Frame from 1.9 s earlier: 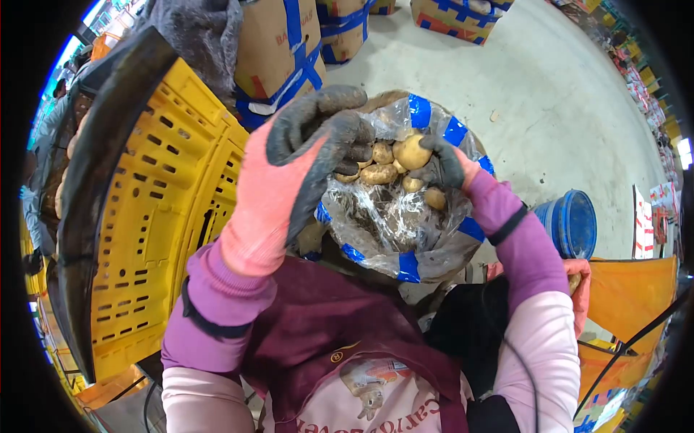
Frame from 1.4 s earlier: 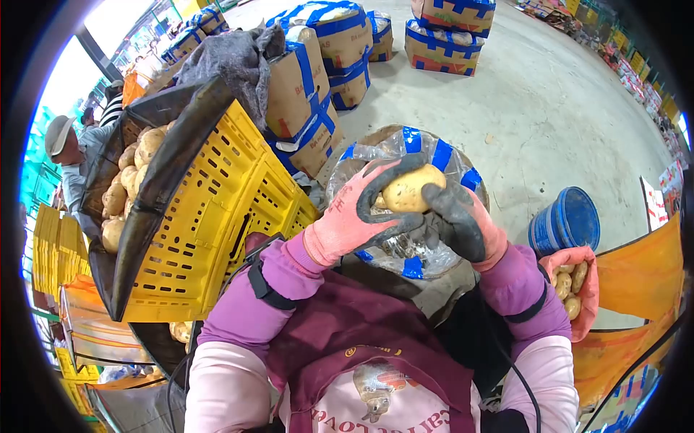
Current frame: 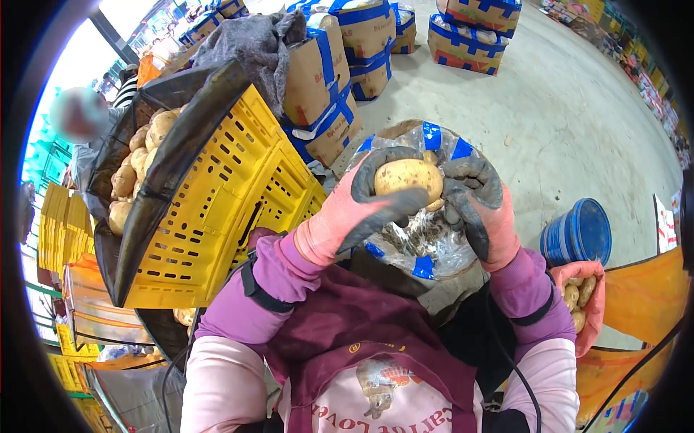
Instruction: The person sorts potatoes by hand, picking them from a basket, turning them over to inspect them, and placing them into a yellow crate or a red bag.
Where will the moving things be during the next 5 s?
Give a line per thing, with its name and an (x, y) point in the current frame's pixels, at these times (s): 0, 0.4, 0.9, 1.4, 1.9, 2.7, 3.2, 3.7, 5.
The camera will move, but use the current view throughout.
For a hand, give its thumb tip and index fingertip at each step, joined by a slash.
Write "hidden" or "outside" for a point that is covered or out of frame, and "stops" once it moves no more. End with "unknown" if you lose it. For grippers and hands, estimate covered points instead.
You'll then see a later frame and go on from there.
smooth oval yellow potato: (409, 181) (412, 195) (123, 118) hidden hidden hidden hidden hidden hidden
pale oval potato: hidden hidden hidden hidden hidden (439, 181) (440, 172) (436, 178) (288, 107)
left hand: (411, 189)/(418, 161) (401, 182)/(421, 166) (102, 139)/(130, 96) (326, 108)/(337, 104) (350, 104)/(357, 105) (415, 200)/(418, 165) (404, 201)/(416, 145) (416, 213)/(419, 146) (262, 103)/(312, 93)
right hand: (448, 194)/(446, 175) (450, 196)/(450, 177) (435, 190)/(431, 179) (456, 211)/(458, 206) (427, 208)/(437, 199) (449, 214)/(439, 162) (445, 192)/(441, 140) (462, 173)/(451, 147) (428, 185)/(419, 180)

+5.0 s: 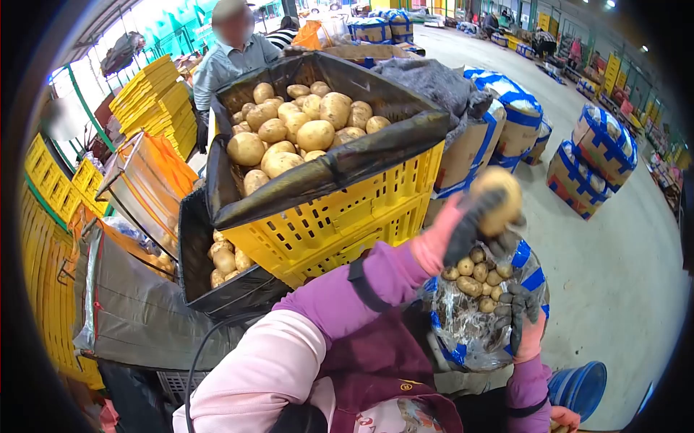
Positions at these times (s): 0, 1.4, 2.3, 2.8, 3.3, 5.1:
smooth rounded yellow potato: hidden (501, 267) (527, 301) (526, 306) (534, 292) hidden
left hand: (491, 190)/(508, 198) (509, 216)/(507, 218) (522, 286)/(525, 276) (519, 289)/(530, 270) (504, 305)/(531, 266) (502, 253)/(501, 235)
right hand: (519, 297)/(513, 289) (500, 273)/(501, 266) (516, 321)/(531, 288) (507, 330)/(535, 291) (530, 311)/(548, 277) (500, 297)/(497, 294)

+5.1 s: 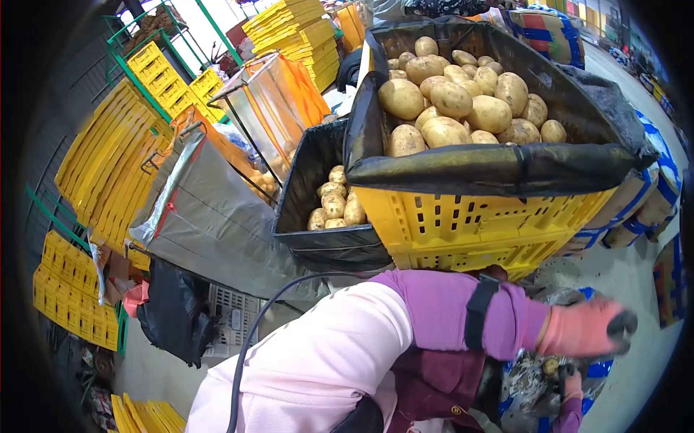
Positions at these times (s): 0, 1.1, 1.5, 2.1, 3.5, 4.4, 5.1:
left hand: (615, 348)/(623, 326) (589, 385)/(611, 344) (576, 404)/(604, 346) (588, 385)/(617, 351) (606, 359)/(613, 351) (605, 380)/(614, 369) (607, 365)/(608, 360)
right hand: (565, 366)/(565, 362) (580, 361)/(581, 357) (577, 404)/(585, 390) (575, 403)/(610, 374) (609, 398)/(607, 374) (594, 412)/(604, 379) (594, 392)/(616, 378)

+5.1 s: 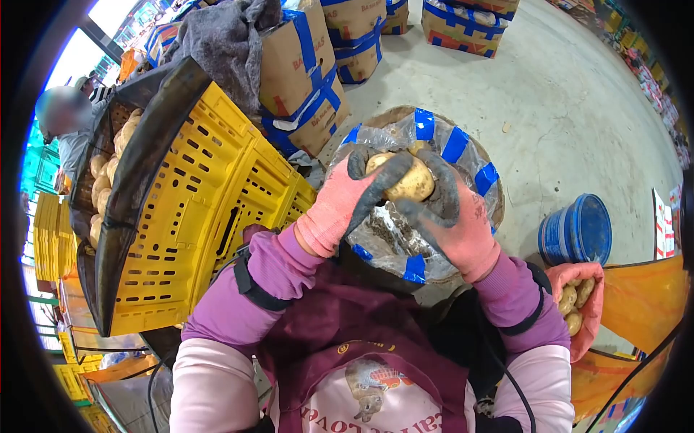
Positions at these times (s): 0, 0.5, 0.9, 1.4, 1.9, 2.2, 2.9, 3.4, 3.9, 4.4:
speckled oblong potato: (402, 178) (406, 193) (417, 190) (423, 192) (260, 214) hidden hidden hidden hidden hidden
left hand: (392, 165)/(400, 156) (382, 174)/(389, 168) (405, 202)/(408, 153) (407, 225)/(416, 155) (224, 233)/(262, 166) unknown
right hand: (411, 198)/(425, 153) (439, 175)/(407, 173) (449, 186)/(424, 173) (450, 183)/(438, 167) (435, 197)/(419, 182) (417, 204)/(404, 189) (401, 207)/(395, 196) (457, 179)/(456, 176) (409, 156)/(410, 150) (409, 159)/(421, 152)

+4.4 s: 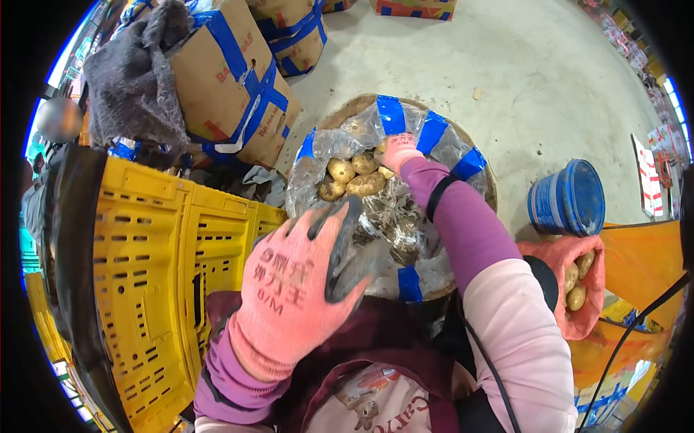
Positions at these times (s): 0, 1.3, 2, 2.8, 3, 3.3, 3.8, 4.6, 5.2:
oval potato with dark spots: (383, 152) (414, 220) (382, 245) hidden hidden hidden hidden hidden hidden
large long dirt-patched potato: (365, 185) (365, 185) (365, 185) (365, 185) (365, 185) (365, 185) (365, 185) (361, 185) (370, 167)
left hand: (351, 274)/(344, 205) (407, 245)/(390, 187) (399, 289)/(375, 198) unknown
right hand: (378, 155)/(390, 143) (454, 195)/(392, 213) (428, 236)/(396, 242) unknown

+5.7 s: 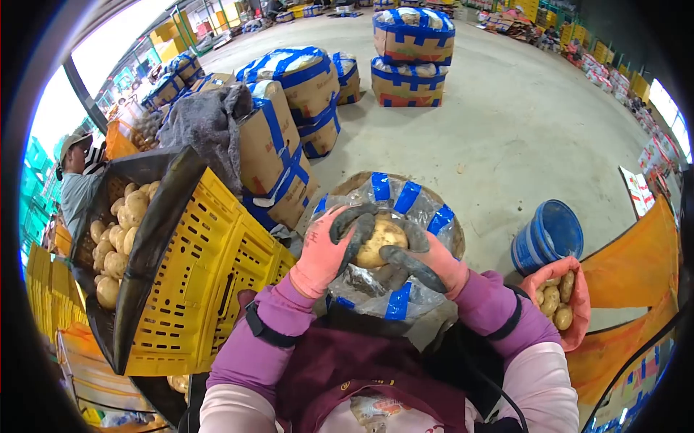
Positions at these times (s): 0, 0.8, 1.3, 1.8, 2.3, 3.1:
large long dirt-patched potato: (378, 242) (395, 206) (390, 220) (387, 214) (398, 219) (389, 199)
left hand: (359, 223)/(358, 207) (381, 205)/(384, 195) (371, 210)/(380, 199) (369, 227)/(365, 196) (374, 241)/(372, 206) (367, 210)/(367, 184)
right hand: (388, 249)/(379, 223) (400, 221)/(401, 187) (393, 236)/(399, 195) (387, 237)/(399, 191) (395, 243)/(392, 199) (402, 228)/(408, 167)

